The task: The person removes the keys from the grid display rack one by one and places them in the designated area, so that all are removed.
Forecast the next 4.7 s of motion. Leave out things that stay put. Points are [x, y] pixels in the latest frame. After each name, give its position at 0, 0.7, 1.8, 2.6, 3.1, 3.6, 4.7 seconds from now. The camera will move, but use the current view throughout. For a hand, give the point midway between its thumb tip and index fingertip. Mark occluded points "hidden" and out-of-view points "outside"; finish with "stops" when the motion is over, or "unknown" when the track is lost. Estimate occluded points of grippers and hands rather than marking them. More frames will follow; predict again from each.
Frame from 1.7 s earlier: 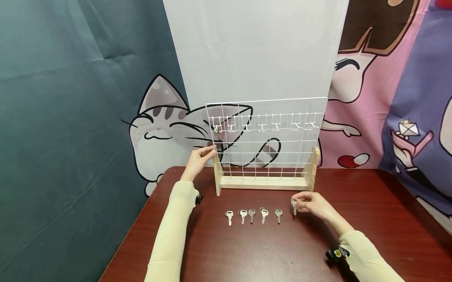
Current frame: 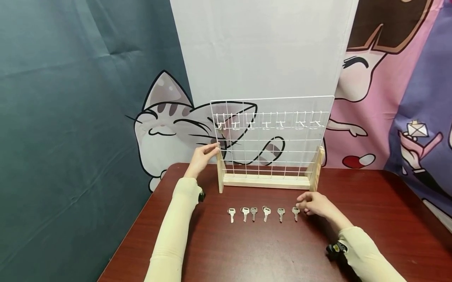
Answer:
silver key: [220, 133] [220, 133] [220, 133] [220, 133] [219, 137] [223, 137] [241, 136]
right hand: [298, 206] [277, 163] [234, 135] [220, 132] [218, 132] [222, 132] [240, 131]

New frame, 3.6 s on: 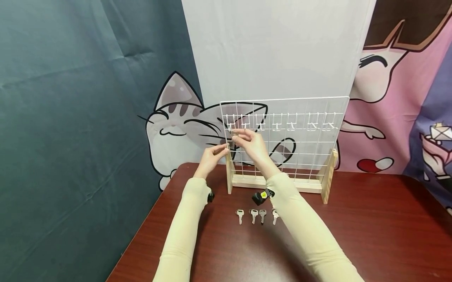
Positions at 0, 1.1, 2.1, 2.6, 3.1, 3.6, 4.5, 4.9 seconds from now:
silver key: [232, 138] [250, 137] [313, 140] [324, 160] [327, 183] [325, 200] [324, 216] [324, 216]
right hand: [231, 133] [250, 133] [313, 136] [324, 157] [328, 179] [325, 198] [325, 216] [324, 216]

